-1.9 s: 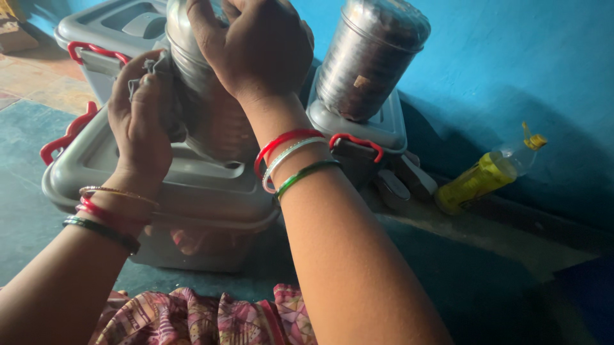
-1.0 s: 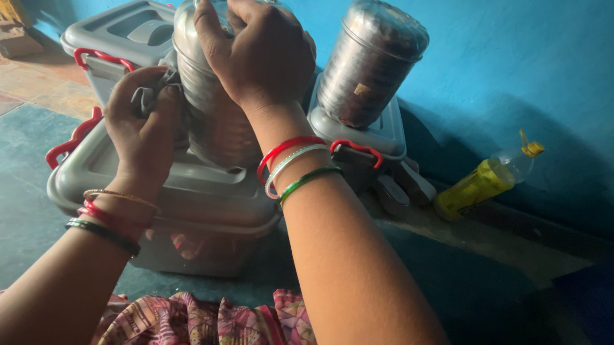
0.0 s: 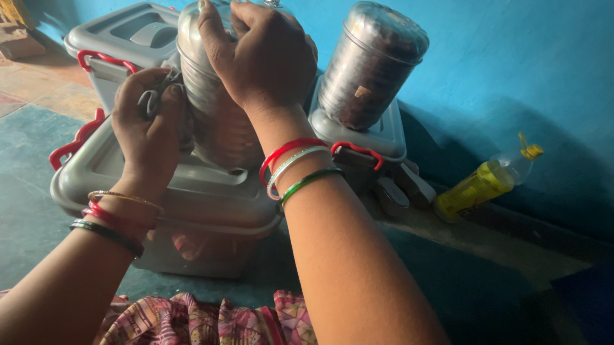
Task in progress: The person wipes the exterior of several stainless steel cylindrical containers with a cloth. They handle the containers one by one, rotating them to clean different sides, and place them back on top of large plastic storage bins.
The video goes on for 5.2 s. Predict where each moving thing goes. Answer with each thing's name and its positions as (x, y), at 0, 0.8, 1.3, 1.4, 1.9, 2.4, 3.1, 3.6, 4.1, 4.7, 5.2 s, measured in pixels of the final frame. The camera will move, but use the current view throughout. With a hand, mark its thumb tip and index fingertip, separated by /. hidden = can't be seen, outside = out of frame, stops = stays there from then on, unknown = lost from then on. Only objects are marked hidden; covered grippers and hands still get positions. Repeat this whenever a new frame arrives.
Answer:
left hand: (171, 95)/(164, 79) (172, 92)/(167, 82) (173, 89)/(166, 77) (174, 90)/(166, 78) (174, 88)/(169, 78) (172, 88)/(171, 77) (172, 91)/(175, 85) (169, 88)/(171, 91) (169, 83)/(170, 82) (170, 94)/(174, 72) (178, 98)/(179, 65)
right hand: (201, 9)/(234, 25) (202, 8)/(235, 23) (203, 6)/(236, 22) (205, 7)/(236, 22) (207, 9)/(237, 23) (206, 8)/(238, 11) (205, 8)/(237, 13) (204, 5)/(236, 9) (206, 5)/(238, 10) stops

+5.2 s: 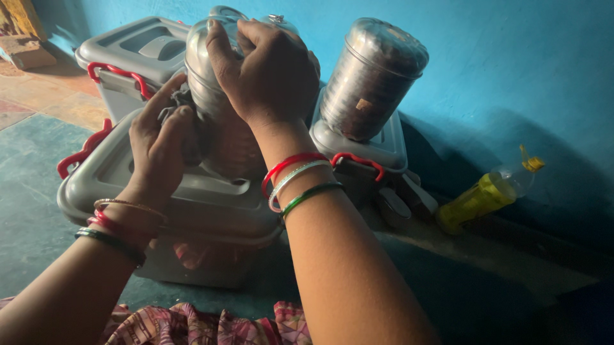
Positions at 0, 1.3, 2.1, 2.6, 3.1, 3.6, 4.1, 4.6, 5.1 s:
left hand: (182, 112)/(184, 80) (180, 103)/(178, 87) (178, 110)/(184, 96) stops
right hand: (211, 26)/(240, 33) (213, 29)/(241, 38) (213, 27)/(242, 29) (213, 29)/(240, 37) (213, 32)/(241, 34) (214, 32)/(241, 36) (213, 32)/(242, 31) (212, 31)/(240, 47) (213, 30)/(240, 43)

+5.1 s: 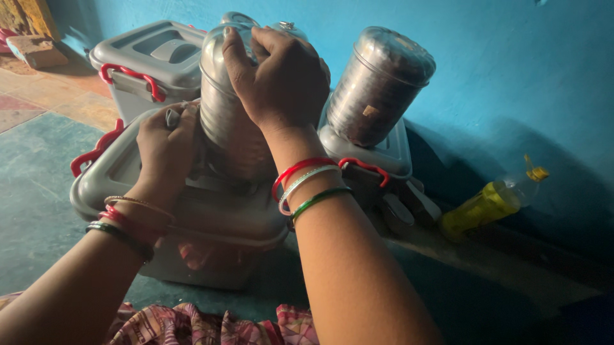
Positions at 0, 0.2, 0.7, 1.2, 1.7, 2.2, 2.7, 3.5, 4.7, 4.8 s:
grey cloth: (186, 127) (186, 122) (186, 120) (195, 120) (246, 140) (314, 154) (258, 53) (236, 47) (314, 80) (319, 101)
large ribbed steel canister: (245, 105) (246, 105) (246, 105) (246, 107) (248, 126) (248, 126) (246, 118) (246, 117) (253, 114) (253, 114)
left hand: (191, 107)/(194, 100) (192, 103)/(192, 90) (193, 105)/(190, 91) (209, 124)/(198, 112) (222, 138)/(243, 121) (285, 135)/(244, 28) (275, 120)/(233, 42) (278, 114)/(207, 28) (284, 115)/(214, 30) (284, 113)/(215, 30)
right hand: (228, 34)/(254, 47) (230, 34)/(256, 36) (229, 35)/(254, 38) (240, 63)/(269, 43) (262, 147)/(301, 95) (319, 142)/(340, 105) (239, 51)/(256, 38) (230, 48)/(239, 35) (318, 76)/(322, 70) (314, 95)/(320, 89)

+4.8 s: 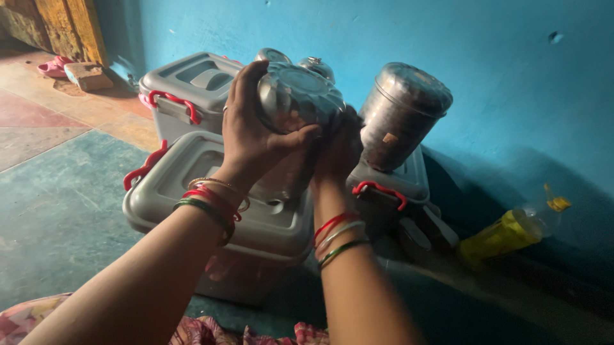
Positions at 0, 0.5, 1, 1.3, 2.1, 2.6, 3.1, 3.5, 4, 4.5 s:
grey cloth: (341, 123) (310, 175) (278, 180) (277, 186) (293, 186) (293, 185) (291, 193) (286, 187) (290, 184) (288, 191)
left hand: (314, 131)/(260, 63) (313, 134)/(259, 64) (309, 129)/(256, 63) (298, 122)/(256, 61) (297, 131)/(255, 60) stops
right hand: (337, 117)/(342, 112) (328, 164)/(313, 162) (275, 180)/(299, 147) (280, 186)/(303, 153) (302, 174)/(315, 156) (304, 180)/(317, 162) (301, 178)/(320, 159) (297, 187)/(319, 156) (303, 179)/(326, 148) (258, 206)/(261, 156)

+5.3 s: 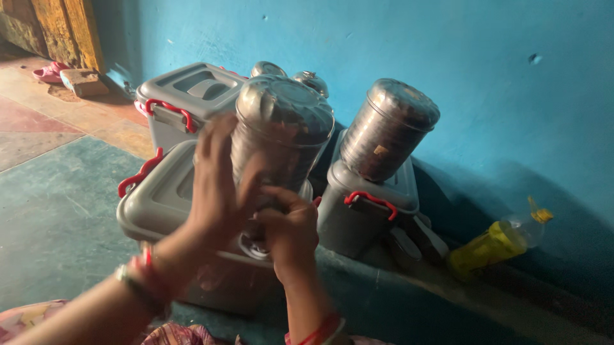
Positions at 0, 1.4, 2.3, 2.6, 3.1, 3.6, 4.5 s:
grey cloth: (259, 225) (237, 136) (230, 143) (236, 136) (233, 135) (234, 134) (230, 141)
left hand: (269, 166)/(239, 114) (238, 140)/(230, 125) (231, 139)/(229, 136) (239, 140)/(229, 124) (235, 139)/(229, 128) (239, 141)/(230, 126) (231, 138)/(231, 134)
right hand: (261, 211)/(251, 189) (274, 104)/(290, 89) stops

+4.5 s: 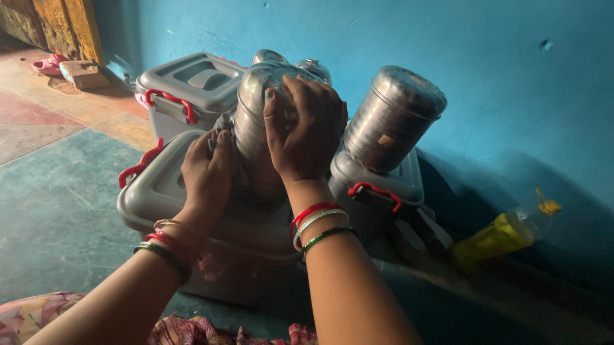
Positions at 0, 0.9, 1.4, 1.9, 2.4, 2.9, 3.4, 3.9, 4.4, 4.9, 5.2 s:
grey cloth: (224, 136) (263, 182) (371, 168) (486, 237) (534, 257) (542, 240) (538, 182) (499, 113) (442, 100) (431, 90) (429, 77)
left hand: (226, 133)/(226, 129) (271, 206)/(263, 172) (342, 164)/(340, 95) (303, 97)/(291, 67) (289, 103)/(274, 84) (387, 148)/(360, 120) (483, 128)/(455, 111) (462, 136)/(437, 69) (438, 120)/(420, 77) (436, 126)/(410, 71) (437, 128)/(412, 74)
right hand: (268, 94)/(284, 78) (265, 109)/(281, 77) (360, 166)/(353, 106) (497, 216)/(484, 146) (533, 232)/(516, 160) (531, 221)/(522, 161) (526, 165)/(529, 124) (487, 106)/(512, 80) (442, 102)/(445, 88) (429, 93)/(427, 83) (425, 82)/(430, 67)

